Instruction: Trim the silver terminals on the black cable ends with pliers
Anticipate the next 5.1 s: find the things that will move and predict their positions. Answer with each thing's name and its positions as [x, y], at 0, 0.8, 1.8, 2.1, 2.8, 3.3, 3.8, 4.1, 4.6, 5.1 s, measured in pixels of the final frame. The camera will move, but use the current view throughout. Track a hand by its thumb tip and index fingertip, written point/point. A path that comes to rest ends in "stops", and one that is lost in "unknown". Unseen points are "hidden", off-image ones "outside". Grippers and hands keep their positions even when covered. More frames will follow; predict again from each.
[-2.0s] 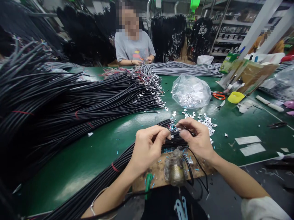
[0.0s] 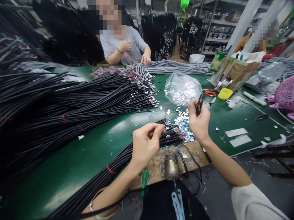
small black snip pliers: [199, 106] [195, 112] [184, 123] [180, 123] [182, 128] [182, 128] [182, 129] [182, 129] [182, 130] [184, 126]
left hand: [164, 127]/[164, 134] [161, 125]/[162, 136] [161, 127]/[163, 133] [160, 126]/[161, 130] [158, 128]/[158, 128] [157, 128]/[158, 129] [158, 128]/[160, 129] [158, 129]/[159, 129] [158, 129]/[159, 126] [161, 125]/[161, 135]
right hand: [187, 107]/[186, 112] [183, 112]/[183, 114] [170, 123]/[168, 122] [168, 124]/[165, 124] [169, 125]/[161, 125] [169, 125]/[162, 125] [168, 125]/[161, 125] [168, 125]/[161, 124] [170, 126]/[163, 123] [172, 122]/[167, 120]

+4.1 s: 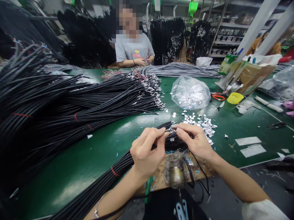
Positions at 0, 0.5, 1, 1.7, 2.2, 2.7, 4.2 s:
small black snip pliers: [190, 134] [190, 136] [192, 132] [189, 130] [214, 113] [191, 134] [194, 132]
left hand: [164, 133]/[166, 134] [164, 133]/[166, 131] [168, 130]/[168, 140] [171, 133]/[171, 139] [169, 133]/[168, 135] [168, 134]/[167, 135] [172, 135]/[171, 140]
right hand: [176, 130]/[168, 128] [177, 131]/[170, 128] [179, 127]/[174, 125] [176, 127]/[180, 131] [200, 110]/[192, 115] [178, 132]/[175, 129] [181, 130]/[178, 131]

